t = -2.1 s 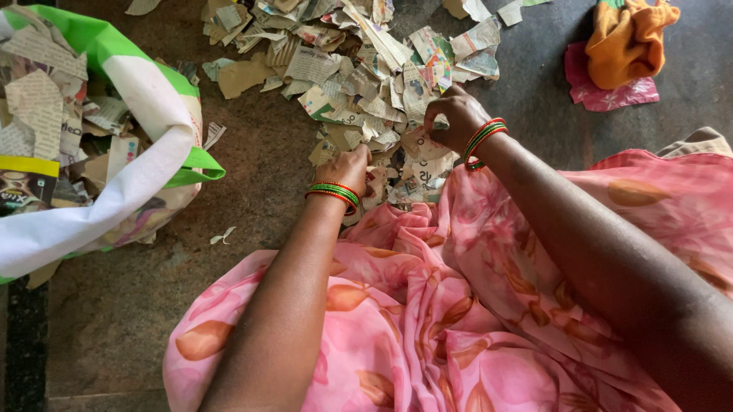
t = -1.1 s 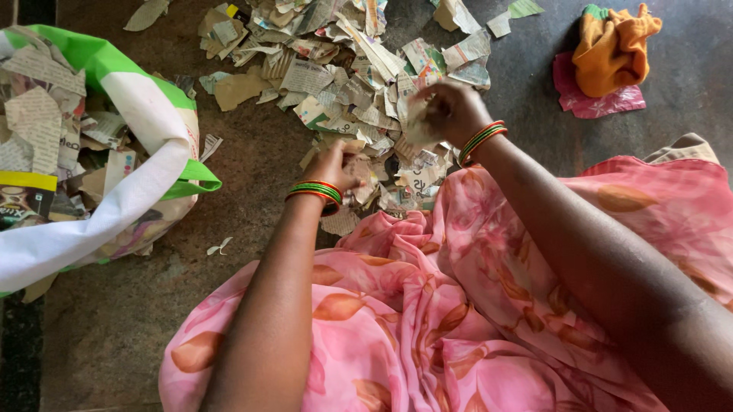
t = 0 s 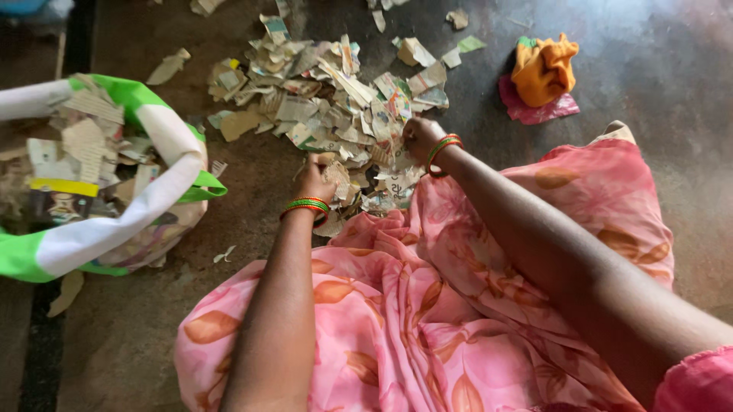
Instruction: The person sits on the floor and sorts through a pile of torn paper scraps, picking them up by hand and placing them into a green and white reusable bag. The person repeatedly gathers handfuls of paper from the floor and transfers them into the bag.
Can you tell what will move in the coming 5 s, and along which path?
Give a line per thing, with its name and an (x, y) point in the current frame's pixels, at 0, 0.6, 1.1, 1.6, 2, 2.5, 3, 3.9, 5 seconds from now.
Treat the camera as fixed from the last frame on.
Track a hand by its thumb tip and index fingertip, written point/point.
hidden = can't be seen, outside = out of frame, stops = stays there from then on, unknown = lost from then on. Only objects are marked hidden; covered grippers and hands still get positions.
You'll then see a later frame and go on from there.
green and white reusable bag: (94, 177) (94, 177) (94, 177) (105, 172) (90, 186) (89, 191) (106, 219) stops
handful of torn paper scraps: (334, 179) (293, 142) outside (20, 182) (72, 181) (63, 193) (63, 193) hidden hidden
left hand: (337, 180)/(321, 158) (302, 149)/(289, 133) outside (102, 209)/(99, 210) (35, 250)/(34, 253) (4, 271)/outside (245, 123)/(216, 110) (357, 198)/(353, 180) (356, 201)/(356, 193)
right hand: (408, 140)/(407, 138) (354, 139)/(356, 132) (96, 133)/(75, 96) (97, 191)/(59, 164) (107, 225)/(73, 200) (110, 233)/(67, 212) (354, 119)/(347, 121) (392, 189)/(378, 148) (385, 188)/(376, 152)

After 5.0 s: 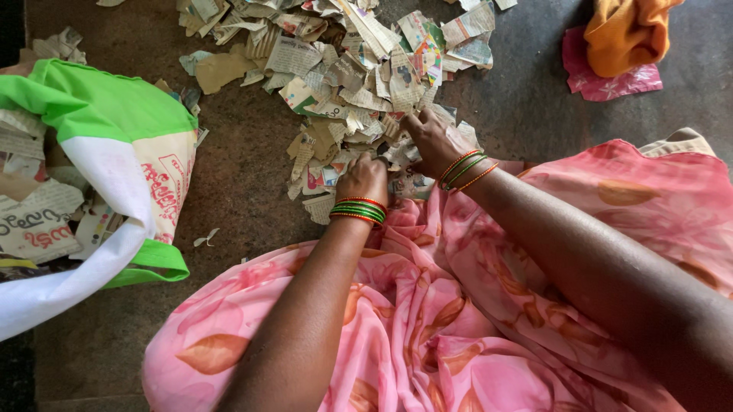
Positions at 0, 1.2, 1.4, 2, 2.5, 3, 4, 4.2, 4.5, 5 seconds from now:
handful of torn newspaper scraps: hidden hidden (336, 173) (356, 128) (356, 142) (368, 142) (366, 145) (368, 145) (368, 145) (368, 137)
left hand: (375, 185)/(376, 175) (339, 179)/(287, 138) (350, 189)/(300, 143) (360, 139)/(345, 139) (356, 147)/(338, 127) (366, 147)/(358, 132) (364, 152)/(354, 137) (363, 152)/(354, 137) (362, 150)/(354, 137) (366, 141)/(364, 132)
right hand: (410, 169)/(404, 126) (419, 132)/(417, 111) (421, 132)/(416, 111) (419, 122)/(420, 104) (435, 101)/(437, 96) (416, 128)/(414, 96) (404, 146)/(400, 107) (409, 163)/(408, 112) (414, 164)/(417, 129) (401, 127)/(399, 114)

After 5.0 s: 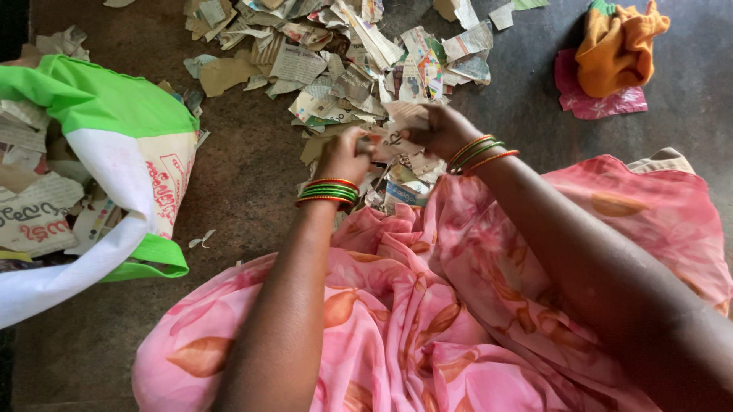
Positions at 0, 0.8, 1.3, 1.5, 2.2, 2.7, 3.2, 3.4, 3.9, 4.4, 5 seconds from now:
handful of torn newspaper scraps: (371, 144) (358, 116) (359, 120) (354, 120) (354, 119) (355, 123) (356, 120) (355, 122) (366, 117) (100, 45) (17, 140)
left hand: (368, 148)/(367, 139) (365, 119)/(355, 126) (365, 125)/(356, 133) (362, 125)/(354, 131) (362, 125)/(353, 132) (362, 127)/(353, 132) (363, 129)/(348, 124) (360, 130)/(350, 129) (363, 133)/(348, 126) (27, 119)/outside (172, 85)/(134, 68)
right hand: (403, 137)/(401, 124) (455, 96)/(463, 88) (401, 141)/(402, 128) (427, 102)/(434, 96) (439, 120)/(452, 102) (409, 140)/(407, 122) (412, 131)/(418, 113) (410, 126)/(418, 109) (409, 129)/(420, 120) (232, 100)/(258, 95) (362, 109)/(357, 94)

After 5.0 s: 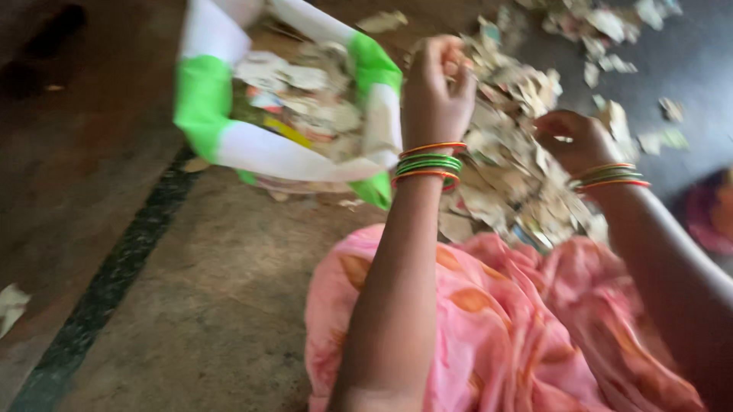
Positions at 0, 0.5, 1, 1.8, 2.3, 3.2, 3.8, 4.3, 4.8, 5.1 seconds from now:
handful of brown paper and newspaper scraps: hidden hidden hidden (542, 162) (517, 163) (529, 167) (526, 167) (521, 166) (504, 178) (514, 178)
left hand: (468, 65)/(453, 47) (518, 180)/(514, 169) (508, 195)/(505, 184) (540, 166)/(536, 152) (519, 165)/(510, 151) (523, 160)/(531, 146) (538, 164)/(529, 161) (527, 169)/(515, 167) (518, 171)/(492, 179) (537, 184)/(497, 178)
right hand: (537, 138)/(535, 127) (575, 191)/(576, 183) (542, 209)/(556, 170) (601, 176)/(608, 167) (563, 206)/(575, 178) (594, 182)/(600, 173) (560, 170)/(557, 163) (555, 190)/(561, 180) (550, 197)/(552, 190) (553, 190)/(551, 182)

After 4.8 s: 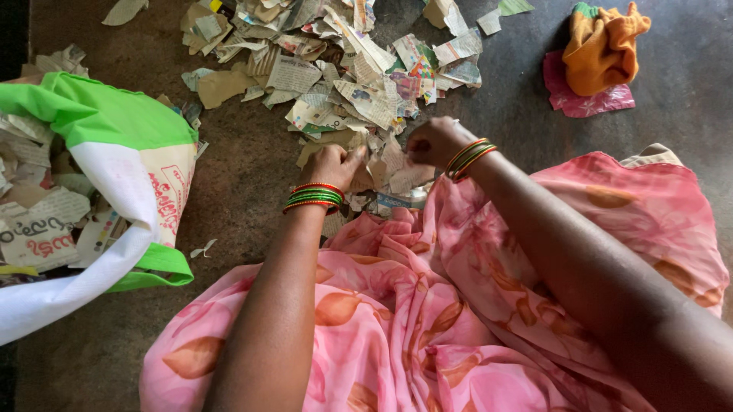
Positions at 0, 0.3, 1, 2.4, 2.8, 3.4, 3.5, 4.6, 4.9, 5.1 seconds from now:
handful of brown paper and newspaper scraps: (357, 162) (362, 163) (351, 154) (355, 143) (374, 156) (365, 147) (366, 147) outside stops
left hand: (365, 151)/(348, 166) (384, 163)/(348, 166) (358, 164)/(333, 142) (360, 120)/(357, 144) (383, 150)/(368, 148) (358, 145)/(347, 126) (355, 143)/(346, 122) outside outside (212, 88)/(179, 66)
right hand: (414, 161)/(413, 151) (409, 156)/(405, 148) (411, 163)/(404, 141) (408, 157)/(405, 142) (409, 151)/(404, 136) (417, 129)/(416, 108) (420, 123)/(422, 102) (0, 149)/outside (292, 140)/(273, 109) (424, 145)/(416, 128)

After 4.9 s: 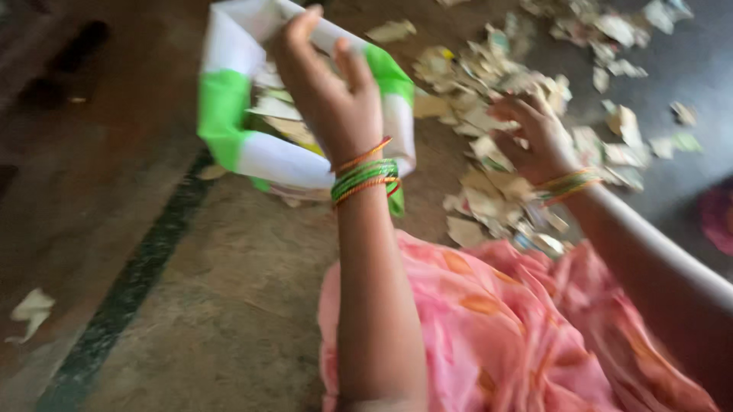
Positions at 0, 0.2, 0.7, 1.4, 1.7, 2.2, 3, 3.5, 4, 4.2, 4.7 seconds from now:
pile of torn paper scraps: (515, 132) (515, 132) (515, 132) (502, 141) (497, 139) (497, 130) (517, 135) (510, 138) (519, 139) stops
left hand: (350, 49)/(322, 22) (487, 80)/(478, 59) (494, 202)/(475, 189) (451, 149)/(448, 154) (440, 158)/(441, 153) (482, 168)/(468, 151) (507, 190)/(504, 157) (495, 191)/(508, 163) (502, 199)/(511, 175) (500, 193)/(508, 176) (505, 161)/(500, 159)
right hand: (496, 141)/(494, 114) (575, 190)/(571, 174) (553, 205)/(555, 191) (604, 161)/(624, 153) (581, 126)/(607, 118) (531, 177)/(533, 152) (535, 189)/(540, 180) (522, 202)/(535, 173) (520, 209)/(534, 177) (522, 210)/(534, 174) (553, 164)/(556, 159)

